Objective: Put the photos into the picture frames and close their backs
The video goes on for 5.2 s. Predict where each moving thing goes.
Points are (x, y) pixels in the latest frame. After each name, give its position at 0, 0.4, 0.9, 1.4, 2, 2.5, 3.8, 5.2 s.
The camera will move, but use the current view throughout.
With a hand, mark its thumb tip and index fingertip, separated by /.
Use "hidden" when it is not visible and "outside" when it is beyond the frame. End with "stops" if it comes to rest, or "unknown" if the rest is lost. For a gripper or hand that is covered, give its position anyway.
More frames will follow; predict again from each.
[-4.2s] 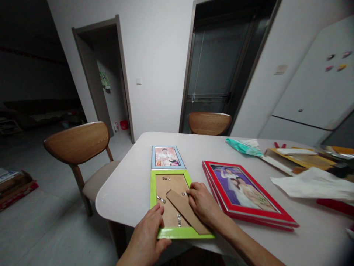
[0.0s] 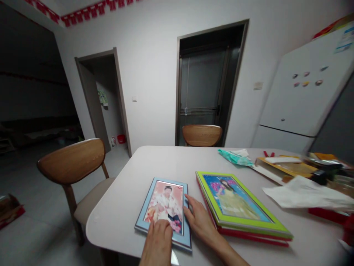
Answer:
light blue picture frame: (166, 209) (162, 208) (155, 212) (163, 217) (161, 218) (161, 218) (164, 220) (167, 219)
brown backing board with stand: hidden hidden (152, 213) (156, 219) (154, 217) (154, 218) (157, 220) (124, 218)
pink portrait photo: (166, 207) (160, 203) hidden hidden hidden hidden hidden (165, 217)
left hand: (179, 259)/(175, 230) (167, 239)/(165, 217) (142, 241)/(130, 222) (148, 257)/(147, 234) (153, 258)/(153, 251) (153, 259)/(153, 251) (153, 260)/(152, 250) (118, 222)/(116, 212)
right hand: (185, 206)/(183, 195) (186, 201)/(185, 191) (165, 227)/(162, 211) (169, 234)/(162, 220) (155, 220)/(152, 218) (162, 239)/(158, 240) (159, 195)/(157, 194) (177, 213)/(176, 202)

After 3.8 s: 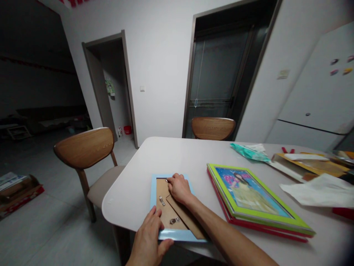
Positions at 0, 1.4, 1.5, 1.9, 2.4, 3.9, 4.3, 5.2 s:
light blue picture frame: (174, 206) (178, 206) (177, 206) (180, 205) (181, 204) (179, 209) stops
brown backing board with stand: (174, 205) (142, 201) (137, 202) (136, 202) (129, 205) stops
pink portrait photo: hidden (176, 203) (176, 203) (179, 202) (178, 198) (158, 203) (150, 183) (181, 204)
left hand: (166, 240)/(165, 231) (133, 204)/(130, 195) (128, 205)/(126, 196) (121, 205)/(121, 198) (189, 225)/(189, 204) (150, 230)/(158, 210) (143, 197)/(145, 188) (173, 245)/(176, 225)
right hand: (170, 183)/(167, 182) (190, 201)/(188, 190) (194, 202)/(193, 191) (199, 201)/(197, 186) (195, 192)/(196, 177) (185, 206)/(182, 196) (172, 200)/(169, 191) (191, 190)/(187, 179)

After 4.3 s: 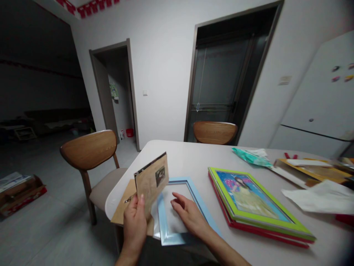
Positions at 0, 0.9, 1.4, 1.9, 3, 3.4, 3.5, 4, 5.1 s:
light blue picture frame: (181, 209) (181, 209) (181, 209) (181, 209) (181, 209) (181, 209) (181, 209) (172, 205) (171, 203)
brown backing board with stand: (126, 203) (126, 203) (126, 203) (126, 203) (132, 206) (172, 210) (176, 208) (173, 201) (172, 197)
pink portrait photo: (153, 183) (182, 205) (181, 203) (179, 203) (181, 208) hidden hidden hidden hidden
left hand: (146, 197)/(148, 189) (174, 245)/(177, 226) (171, 246)/(183, 227) (175, 249)/(182, 234) (125, 224)/(128, 208) (170, 232)/(173, 219) (174, 232)/(177, 225) (169, 241)/(172, 231) (163, 235)/(166, 217)
right hand: (174, 201)/(171, 192) (193, 192)/(188, 182) (193, 188)/(189, 182) (188, 196)/(187, 197) (143, 223)/(139, 205) (198, 223)/(188, 211) (201, 223)/(190, 211) (185, 223)/(179, 221) (174, 225)/(170, 228)

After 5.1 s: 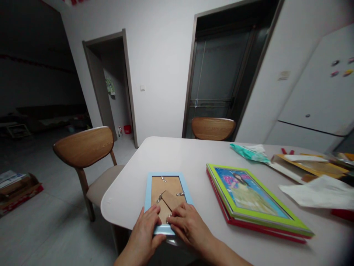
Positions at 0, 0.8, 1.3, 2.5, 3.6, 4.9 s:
left hand: (160, 234)/(163, 215) (160, 234)/(162, 210) (159, 233)/(162, 209) (160, 238)/(163, 218) (161, 243)/(162, 215) (163, 247)/(168, 223)
right hand: (171, 223)/(167, 226) (171, 225)/(167, 229) (168, 217)/(164, 220) (185, 197)/(184, 203) (158, 201)/(156, 207) (166, 180)/(167, 182)

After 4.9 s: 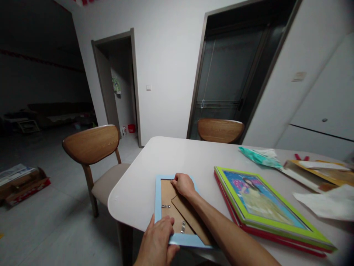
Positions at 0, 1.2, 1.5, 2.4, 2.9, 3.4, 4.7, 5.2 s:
green picture frame: (262, 202) (262, 202) (262, 202) (200, 189) (179, 157) stops
light blue picture frame: (180, 209) hidden outside (225, 164) (192, 152) (192, 152) (180, 157) (206, 156)
pink portrait photo: hidden (298, 186) (326, 186) (220, 163) (187, 153) (187, 153) (179, 158) (201, 155)
stack of red picture frames: (274, 242) (274, 242) (274, 242) (199, 195) (180, 176) stops
left hand: (171, 249)/(177, 225) (200, 194)/(179, 177) (255, 206)/(236, 185) (180, 191)/(178, 173) (160, 177)/(157, 166) (210, 169)/(184, 133) (168, 164)/(165, 157) unknown
right hand: (173, 181)/(174, 183) (234, 184)/(233, 172) (279, 180)/(266, 170) (220, 179)/(212, 171) (200, 159)/(201, 154) (203, 167)/(201, 135) (199, 170)/(199, 166) (216, 164)/(213, 162)

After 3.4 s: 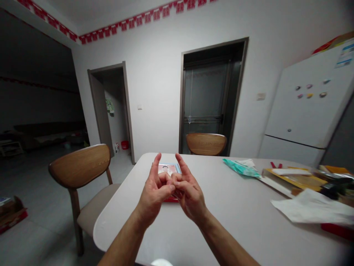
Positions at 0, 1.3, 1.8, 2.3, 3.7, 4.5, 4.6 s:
light blue picture frame: (168, 169) (168, 174) (188, 172) (188, 225) (169, 226) stops
brown backing board with stand: hidden hidden hidden (190, 223) (169, 225) stops
pink portrait photo: (167, 170) (167, 175) (184, 171) hidden hidden hidden hidden
left hand: (178, 185)/(161, 155) (156, 181)/(154, 175) unknown
right hand: (175, 184)/(175, 155) (185, 186)/(186, 182) (196, 179)/(194, 177) outside/(170, 248) (182, 217)/(179, 216) (153, 219)/(153, 223) (154, 218)/(154, 222)

